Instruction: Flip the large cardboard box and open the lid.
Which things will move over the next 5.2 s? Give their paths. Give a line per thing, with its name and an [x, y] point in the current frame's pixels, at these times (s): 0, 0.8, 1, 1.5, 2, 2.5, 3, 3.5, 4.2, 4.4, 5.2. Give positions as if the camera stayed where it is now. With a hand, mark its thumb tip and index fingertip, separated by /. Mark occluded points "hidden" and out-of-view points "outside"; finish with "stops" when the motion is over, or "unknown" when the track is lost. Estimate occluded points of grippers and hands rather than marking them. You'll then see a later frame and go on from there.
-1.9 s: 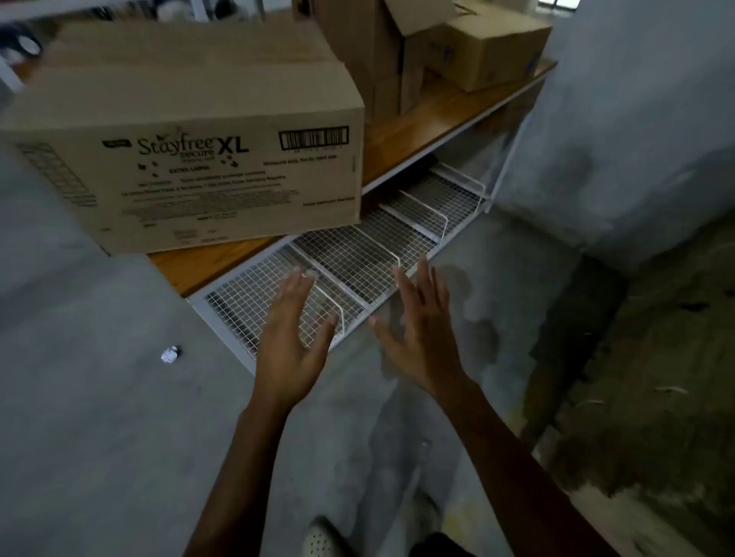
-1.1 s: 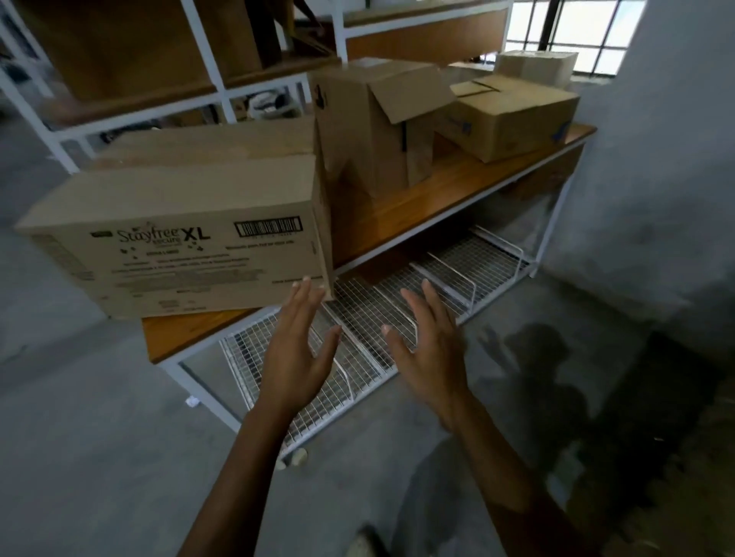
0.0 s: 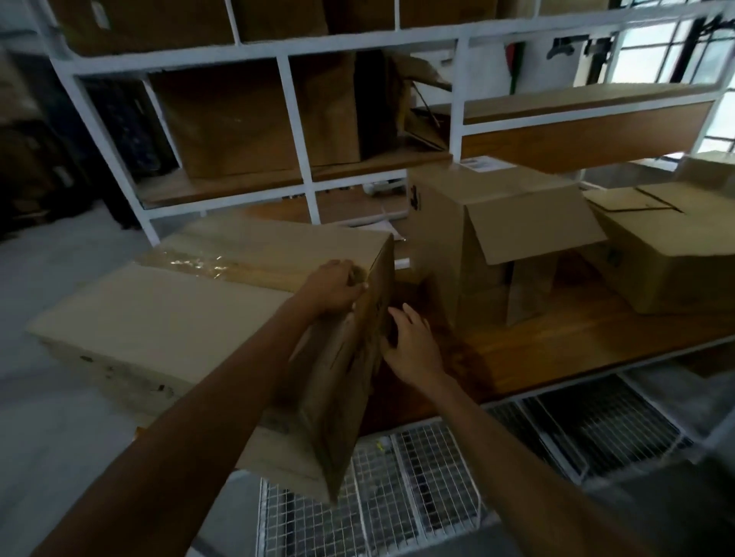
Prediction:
large Stayfree XL cardboard box: [235, 333] [241, 367] [241, 373] [209, 390] [203, 403] [177, 402] [181, 404] [249, 401] [258, 394] [257, 402] [274, 403]
left hand: [366, 286]/[353, 277] [365, 299]/[346, 272] [352, 305]/[338, 282] [343, 381]/[312, 355] [303, 394]/[292, 366] [178, 310]/[200, 305] outside outside/[3, 347] outside/[10, 511] [2, 521]/[52, 513] [122, 440]/[141, 420]
right hand: [375, 337]/[389, 308] [388, 325]/[389, 297] [394, 340]/[396, 313] [396, 426]/[382, 429] [375, 482]/[354, 501] [351, 436]/[319, 430] [212, 312]/[283, 308] [72, 246]/[193, 248] outside/[34, 364] outside/[34, 407] [218, 424]/[235, 386]

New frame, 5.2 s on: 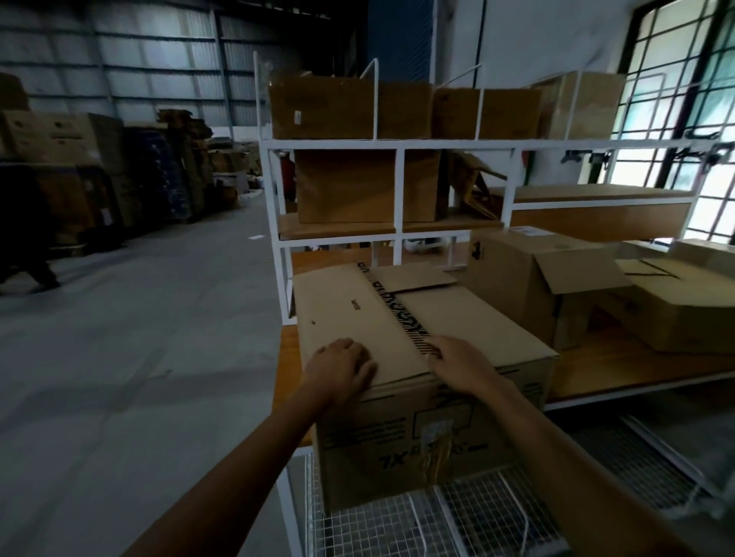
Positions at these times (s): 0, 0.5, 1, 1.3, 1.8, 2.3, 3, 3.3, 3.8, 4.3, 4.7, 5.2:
large Stayfree XL cardboard box: [413, 373] [421, 366] [441, 365] [432, 356] [420, 366] [407, 362] [371, 298] [373, 295] [372, 327] [374, 347] [360, 320] [350, 314]
left hand: [375, 357]/[367, 355] [427, 357]/[429, 342] [397, 307]/[386, 305] [301, 280]/[296, 272] [313, 366]/[298, 360] [310, 325]/[305, 314] [313, 255]/[301, 247] [311, 256]/[309, 262] [312, 274]/[308, 278] [309, 295]/[309, 293] [298, 280]/[298, 278] [294, 273]/[285, 270]
right hand: [428, 355]/[424, 340] [435, 355]/[433, 366] [414, 358]/[429, 362] [410, 354]/[412, 352] [398, 355]/[404, 340] [378, 338]/[392, 317] [390, 249]/[394, 228] [400, 257]/[403, 238] [398, 281]/[401, 264] [409, 285]/[410, 282] [391, 268]/[391, 267] [379, 262]/[379, 261]

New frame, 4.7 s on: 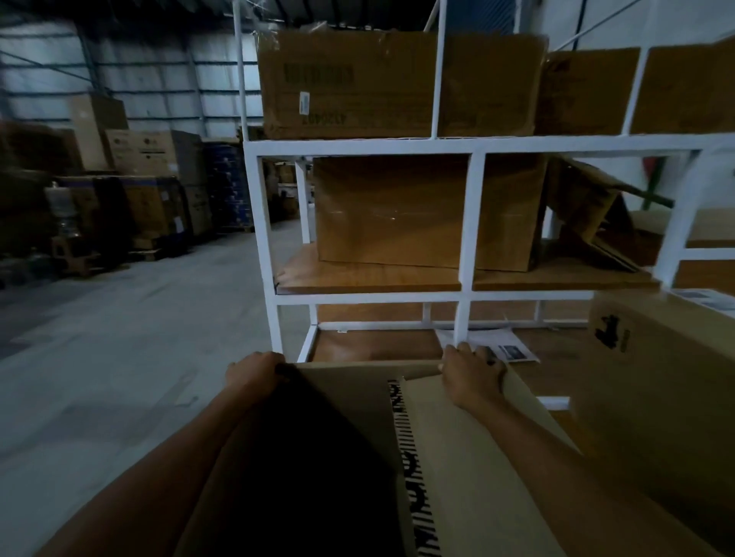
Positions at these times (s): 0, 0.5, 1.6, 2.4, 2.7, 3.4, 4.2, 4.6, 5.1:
large Stayfree XL cardboard box: [385, 465] [367, 445] outside outside outside outside outside outside outside
left hand: [287, 373]/[289, 367] [289, 352]/[278, 343] outside outside outside [499, 530]/[464, 493] outside unknown
right hand: [449, 365]/[449, 358] [430, 342]/[430, 338] outside outside outside outside outside outside outside

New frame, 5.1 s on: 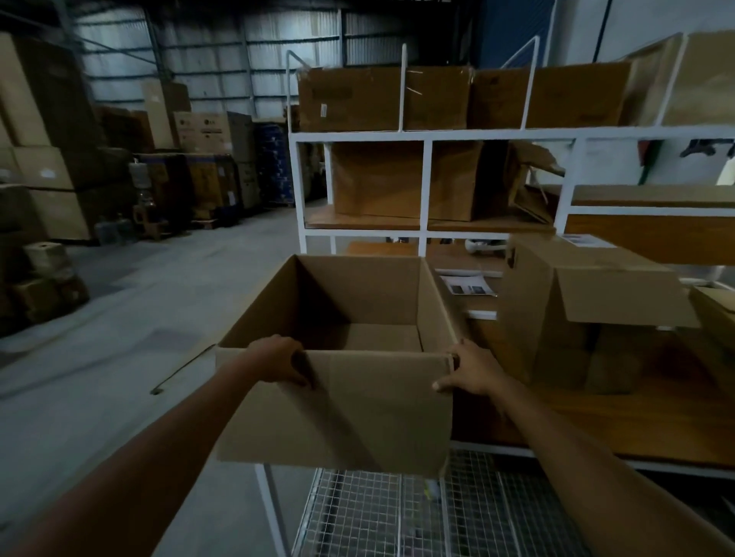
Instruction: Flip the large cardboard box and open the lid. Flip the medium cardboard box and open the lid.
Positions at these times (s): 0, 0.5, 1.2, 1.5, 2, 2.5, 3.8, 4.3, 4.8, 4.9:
large Stayfree XL cardboard box: [345, 356] [313, 341] [302, 335] [295, 342] [459, 297] stops
medium cardboard box with white label: [588, 312] [588, 312] [588, 312] [588, 312] [588, 312] [588, 312] [588, 306] [566, 309] [595, 325] [595, 327]
left hand: [311, 383]/[300, 364] [271, 353]/[260, 345] [271, 358]/[273, 321] [328, 368]/[324, 329] [543, 516]/[525, 457] outside [623, 260]/[605, 258] [583, 255]/[554, 260] [595, 259]/[589, 262] [568, 253]/[561, 258]
right hand: [432, 390]/[441, 354] [375, 365]/[390, 347] [365, 369]/[387, 333] [378, 390]/[408, 351] outside/[643, 528] outside [675, 269]/[671, 258] [649, 261]/[640, 255] [638, 269]/[640, 272] [624, 271]/[622, 282]

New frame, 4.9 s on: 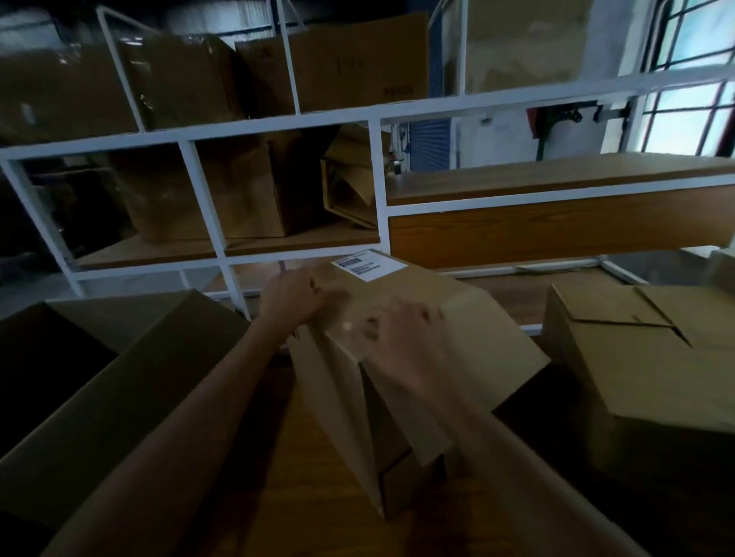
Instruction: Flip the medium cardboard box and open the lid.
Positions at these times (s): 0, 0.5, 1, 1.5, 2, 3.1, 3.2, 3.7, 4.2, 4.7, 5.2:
medium cardboard box with white label: [396, 373] [379, 372] [379, 379] [412, 377] [412, 387] [362, 383] [357, 381] [349, 391] [351, 390] [356, 387] [364, 411]
left hand: [324, 287]/[314, 297] [308, 287]/[292, 274] [304, 298]/[292, 296] [426, 270]/[412, 255] [412, 264]/[408, 280] [256, 315]/[277, 312] [252, 318]/[272, 314] [252, 313]/[263, 355] [345, 369]/[360, 359] [287, 332]/[284, 323] [273, 357]/[280, 349]
right hand: [350, 322]/[371, 330] [377, 341]/[381, 319] [461, 313]/[474, 313] [495, 307]/[489, 305] [524, 284]/[518, 295] [421, 291]/[424, 276] [413, 296]/[416, 285] [421, 320]/[403, 345] [380, 362]/[376, 341] [350, 367]/[373, 322] [363, 340]/[386, 330]

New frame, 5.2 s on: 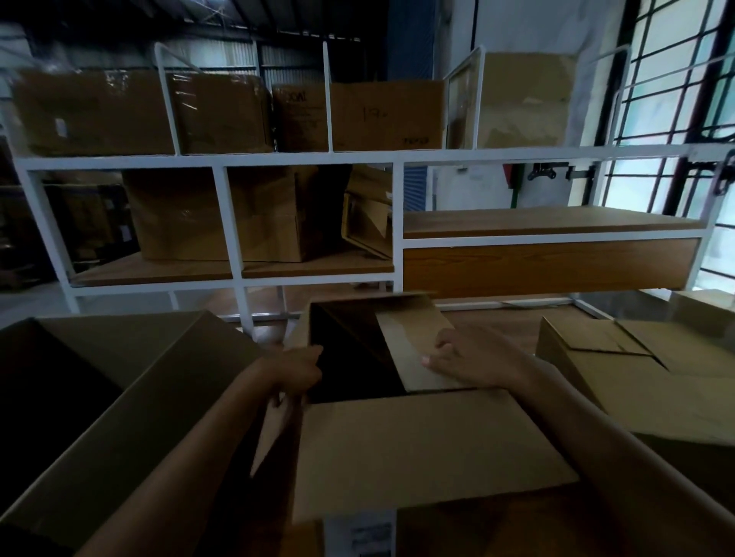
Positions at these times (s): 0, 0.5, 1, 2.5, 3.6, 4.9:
medium cardboard box with white label: [396, 431] [385, 379] [374, 377] [393, 423] [372, 427] [237, 449]
left hand: [321, 374]/[324, 366] [339, 326]/[339, 294] [333, 318]/[331, 291] [466, 374]/[462, 372] [260, 388]/[266, 402] [260, 427]/[259, 406]
right hand: [422, 356]/[435, 349] [390, 318]/[387, 300] [401, 290]/[401, 301] [514, 304]/[509, 279] [393, 381]/[415, 378] [361, 449]/[389, 396]

